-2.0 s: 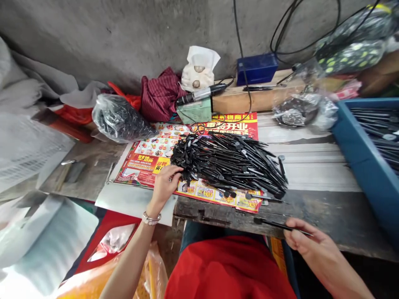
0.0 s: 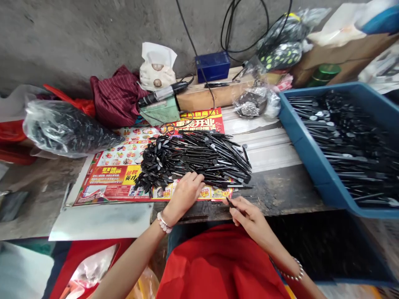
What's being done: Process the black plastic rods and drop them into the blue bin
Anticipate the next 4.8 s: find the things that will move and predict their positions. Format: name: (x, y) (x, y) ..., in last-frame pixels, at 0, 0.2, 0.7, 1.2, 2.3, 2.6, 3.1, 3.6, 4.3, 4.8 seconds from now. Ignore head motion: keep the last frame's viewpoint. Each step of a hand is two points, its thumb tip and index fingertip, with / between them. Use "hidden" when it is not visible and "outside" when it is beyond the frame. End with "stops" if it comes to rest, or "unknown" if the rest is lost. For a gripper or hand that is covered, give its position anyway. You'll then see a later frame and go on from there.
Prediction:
black plastic rod: (236, 208) (234, 208) (230, 206) (231, 207) (231, 226) (231, 226) (229, 224) (225, 217) stops
left hand: (203, 183)/(203, 183) (203, 184)/(204, 183) (221, 209)/(225, 204) (221, 208)/(225, 208) (221, 216)/(226, 216) (220, 216)/(224, 216) (217, 215)/(223, 215) (217, 214)/(222, 211) stops
right hand: (231, 208)/(222, 203) (230, 209)/(223, 207) (225, 209)/(225, 214) (225, 208)/(221, 209) (224, 217)/(226, 232) (223, 217)/(223, 230) (222, 215)/(223, 229) (228, 221)/(220, 219) stops

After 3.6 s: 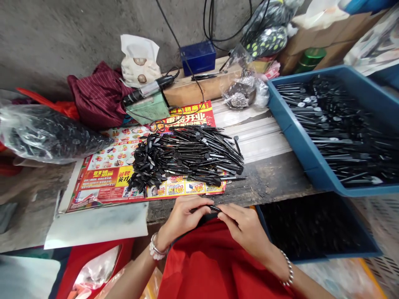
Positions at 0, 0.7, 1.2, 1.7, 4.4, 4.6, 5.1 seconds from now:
black plastic rod: (239, 146) (239, 146) (239, 146) (239, 146) (239, 146) (239, 146) (241, 157)
left hand: (209, 208)/(215, 205) (210, 208)/(215, 206) (209, 206)/(215, 204) (211, 204)/(215, 203) (189, 193)/(195, 192) (187, 195)/(192, 195) (174, 201)/(180, 201)
right hand: (221, 214)/(214, 212) (222, 213)/(215, 209) (221, 211)/(215, 209) (222, 209)/(215, 207) (286, 221)/(277, 221) (260, 179)/(255, 179) (237, 155)/(243, 158)

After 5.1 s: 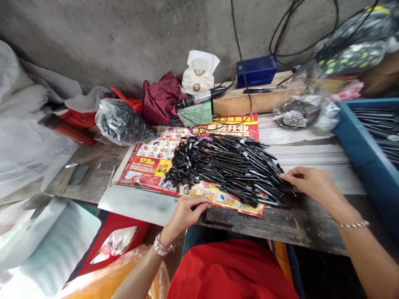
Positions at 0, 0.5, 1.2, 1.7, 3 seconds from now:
black plastic rod: (287, 179) (293, 183) (305, 190) (297, 211) (250, 206)
left hand: (207, 203)/(212, 205) (189, 185)/(196, 181) (197, 182)/(201, 178) (196, 176)/(201, 174) (239, 204)/(245, 203)

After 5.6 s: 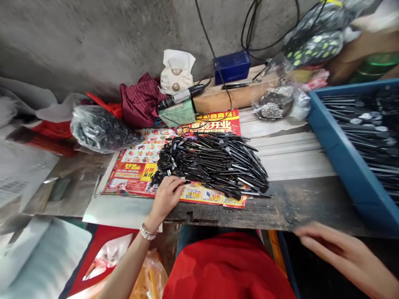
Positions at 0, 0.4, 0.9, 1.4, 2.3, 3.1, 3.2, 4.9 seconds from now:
black plastic rod: hidden hidden (237, 204) (231, 207) (222, 184) (220, 182) (220, 182) (287, 232)
left hand: (182, 185)/(186, 183) (186, 185)/(190, 185) (196, 190)/(200, 183) (221, 203)/(228, 204) (214, 180)/(219, 178) stops
right hand: (299, 247)/(293, 239) (226, 196)/(224, 194) (244, 208)/(241, 209) (235, 210)/(229, 216) (224, 179)/(221, 187) (224, 182)/(220, 185) (225, 183)/(220, 184) (299, 243)/(288, 234)

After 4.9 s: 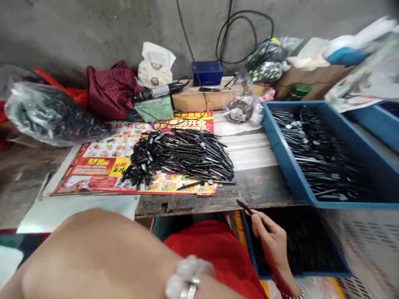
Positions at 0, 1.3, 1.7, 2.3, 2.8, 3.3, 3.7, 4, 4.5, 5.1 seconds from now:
black plastic rod: (195, 184) (195, 184) (195, 184) (195, 184) (191, 187) (201, 191) (208, 186) (233, 183) (244, 179) (237, 185)
right hand: (255, 217)/(249, 213) (294, 259)/(289, 256) (299, 250)/(302, 255) (282, 236)/(278, 233) (200, 185)/(196, 186) (206, 189)/(204, 189) (214, 185)/(212, 187) (242, 187)/(240, 183) (241, 179)/(242, 180) (234, 186)/(231, 181)

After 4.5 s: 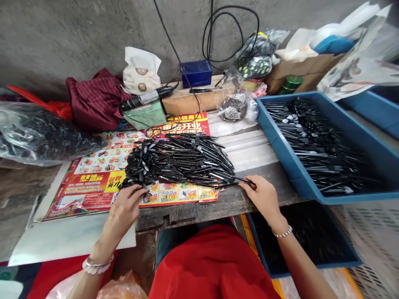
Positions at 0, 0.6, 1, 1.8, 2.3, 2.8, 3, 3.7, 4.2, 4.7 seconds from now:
black plastic rod: (244, 181) (238, 189) (227, 210) (205, 214) (209, 203) (206, 207) (203, 211) (206, 189) (203, 192) (203, 194)
small black plastic cap: hidden hidden hidden (194, 206) (198, 205) (191, 199) (194, 201) (191, 184) (197, 191) (198, 192)
left hand: (140, 197)/(147, 191) (141, 199)/(143, 193) (135, 196)/(139, 190) (196, 206)/(196, 198) (196, 205)/(203, 202) (188, 200)/(194, 198) (192, 202)/(199, 201) (189, 187)/(194, 184) (196, 193)/(203, 188) (194, 191)/(200, 189)
right hand: (242, 182)/(243, 182) (235, 191)/(231, 185) (224, 213)/(223, 210) (202, 210)/(198, 212) (203, 204)/(204, 205) (206, 209)/(200, 208) (205, 215)/(199, 215) (206, 191)/(204, 192) (207, 190)/(209, 192) (208, 195)/(203, 198)

